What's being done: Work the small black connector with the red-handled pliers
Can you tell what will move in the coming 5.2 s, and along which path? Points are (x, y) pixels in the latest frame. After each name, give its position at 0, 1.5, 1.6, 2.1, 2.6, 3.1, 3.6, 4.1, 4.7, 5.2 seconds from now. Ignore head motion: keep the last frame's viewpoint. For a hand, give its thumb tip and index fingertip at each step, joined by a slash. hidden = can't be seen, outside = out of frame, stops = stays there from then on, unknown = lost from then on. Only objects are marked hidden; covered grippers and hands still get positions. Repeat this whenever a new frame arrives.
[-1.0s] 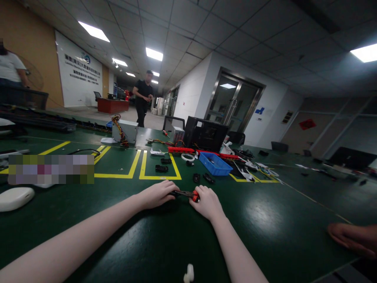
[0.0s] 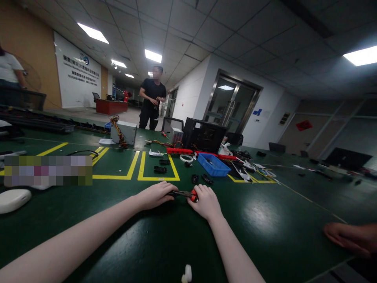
left hand: (173, 198)/(178, 192) (173, 199)/(178, 192) (173, 199)/(178, 192) (173, 198)/(177, 191) (172, 198)/(179, 190) (173, 198)/(177, 191) (172, 198)/(177, 187) (172, 197)/(176, 190) (172, 200)/(172, 197) (172, 201)/(171, 198)

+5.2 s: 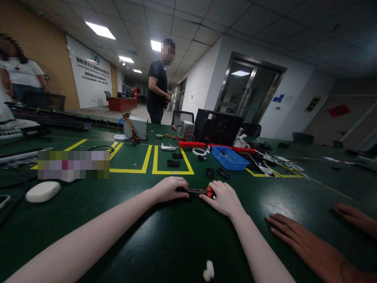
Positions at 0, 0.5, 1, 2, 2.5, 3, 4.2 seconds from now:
left hand: (188, 196)/(188, 193) (186, 196)/(189, 192) (186, 196)/(193, 188) (188, 201)/(196, 187) (188, 206)/(194, 189) stops

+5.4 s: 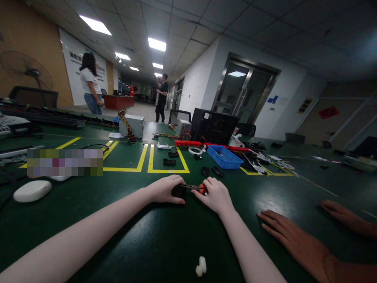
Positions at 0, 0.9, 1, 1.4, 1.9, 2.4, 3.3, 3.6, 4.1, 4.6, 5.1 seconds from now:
left hand: (184, 204)/(185, 187) (183, 204)/(188, 186) (183, 204)/(189, 186) (183, 203)/(189, 185) (184, 201)/(188, 186) (184, 201)/(187, 186) (183, 203)/(188, 187) (182, 202)/(189, 186) (182, 199)/(189, 186) (181, 199)/(189, 185) (176, 192)/(189, 186)

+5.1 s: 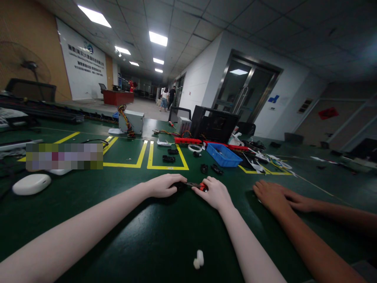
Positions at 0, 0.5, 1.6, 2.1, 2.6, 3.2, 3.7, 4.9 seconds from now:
left hand: (175, 188)/(189, 183) (178, 184)/(187, 183) (179, 182)/(185, 182) stops

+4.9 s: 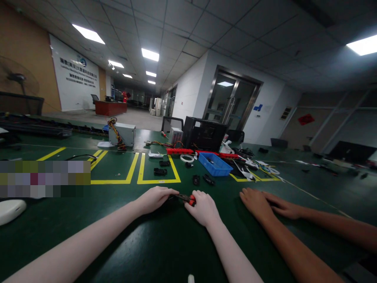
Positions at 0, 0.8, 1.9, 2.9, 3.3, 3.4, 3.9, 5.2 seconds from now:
left hand: (170, 195)/(180, 192) (170, 193)/(179, 191) (168, 191)/(177, 189) (167, 189)/(177, 189) (168, 189)/(176, 189) (168, 189)/(176, 189) (168, 189)/(177, 186) (170, 194)/(178, 183)

